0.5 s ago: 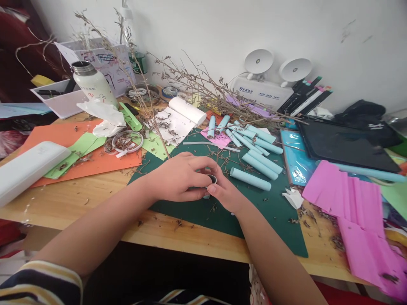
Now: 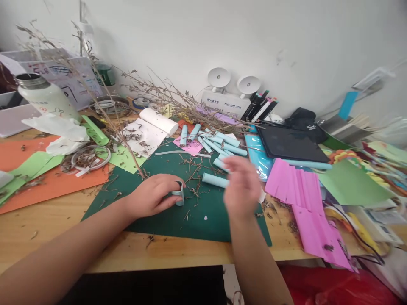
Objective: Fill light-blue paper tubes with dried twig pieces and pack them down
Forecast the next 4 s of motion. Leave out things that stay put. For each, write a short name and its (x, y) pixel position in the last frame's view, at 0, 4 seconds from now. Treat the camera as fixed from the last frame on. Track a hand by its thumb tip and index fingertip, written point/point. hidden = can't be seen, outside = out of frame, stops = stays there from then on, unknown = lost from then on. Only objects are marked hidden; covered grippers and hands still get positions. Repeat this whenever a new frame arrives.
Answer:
left hand: (177, 198)/(179, 193) (175, 194)/(180, 184)

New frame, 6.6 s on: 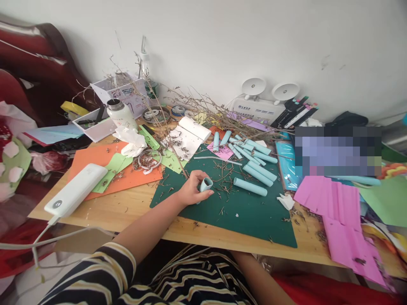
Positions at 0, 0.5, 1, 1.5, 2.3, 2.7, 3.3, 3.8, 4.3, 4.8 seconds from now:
light-blue paper tube: (205, 186) (197, 188) (214, 197) (218, 196) stops
long translucent glue stick: (218, 158) (218, 158) (218, 158) (213, 156) (295, 180) (254, 187) (275, 192) (281, 194) (279, 187) (258, 186)
left hand: (210, 192)/(205, 179) (203, 177)/(196, 170) (228, 201)/(219, 200) (228, 218)/(220, 203) (231, 210)/(221, 201) (225, 202)/(224, 199) stops

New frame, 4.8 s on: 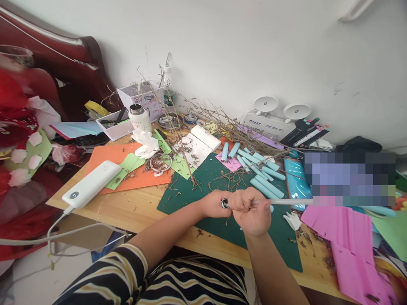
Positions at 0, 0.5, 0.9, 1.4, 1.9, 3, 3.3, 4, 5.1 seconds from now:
long translucent glue stick: (273, 202) (294, 209) (285, 204) (288, 203) (297, 203) (259, 182) (262, 181) (273, 200) (272, 184)
right hand: (278, 201)/(256, 212) (292, 207)/(264, 217) (278, 202)/(254, 212) (287, 202)/(260, 213) (305, 204)/(272, 216) (251, 189)/(240, 205) (251, 189)/(242, 205) (257, 202)/(243, 211) (276, 188)/(253, 203)

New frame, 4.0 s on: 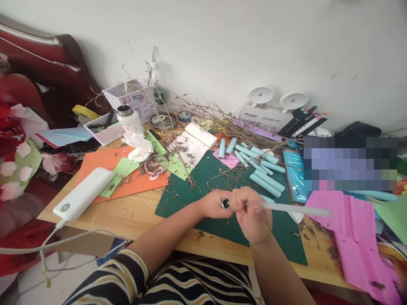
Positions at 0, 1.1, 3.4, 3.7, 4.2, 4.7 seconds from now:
long translucent glue stick: (271, 206) (275, 190) (255, 192) (302, 195) (287, 205) (255, 189)
right hand: (255, 205)/(241, 214) (274, 190)/(251, 205) (247, 196)/(236, 210) (310, 195)/(272, 210) (282, 203)/(257, 216) (263, 193)/(248, 209)

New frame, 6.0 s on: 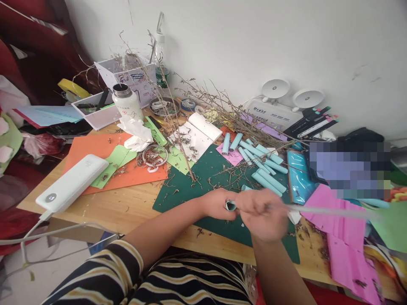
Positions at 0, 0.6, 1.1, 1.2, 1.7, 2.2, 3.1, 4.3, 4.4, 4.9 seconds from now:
light-blue paper tube: (230, 205) (230, 205) (230, 205) (227, 204) (230, 205) (228, 204) (225, 201) stops
long translucent glue stick: (295, 208) (318, 227) (345, 227) (280, 199) (280, 235) (235, 209) (248, 216) (251, 208) (254, 206) (263, 208)
left hand: (234, 215)/(234, 212) (236, 214)/(234, 211) (235, 213)/(234, 211) (234, 214)/(234, 212) (237, 212)/(233, 210) (236, 211)/(233, 210) (236, 209)/(229, 206) stops
right hand: (291, 209)/(267, 218) (314, 224)/(280, 229) (335, 218)/(291, 225) (288, 204)/(262, 214) (259, 222)/(256, 221) (232, 210)/(229, 211) (250, 216)/(242, 210) (250, 209)/(248, 211) (252, 208)/(251, 210) (255, 209)/(256, 212)

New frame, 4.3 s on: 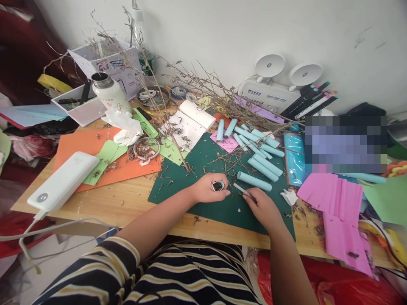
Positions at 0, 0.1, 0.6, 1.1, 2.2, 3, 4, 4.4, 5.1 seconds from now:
long translucent glue stick: (247, 193) (250, 191) (258, 192) (271, 196) (265, 177) (288, 192) (275, 174) (264, 173) (277, 172)
right hand: (246, 195)/(244, 197) (248, 193)/(247, 196) (250, 194)/(251, 196) (248, 188)/(243, 184) (255, 182)/(237, 194) (294, 196)/(258, 205) (286, 168)/(278, 171) (273, 167)/(264, 168) (287, 170)/(279, 169)

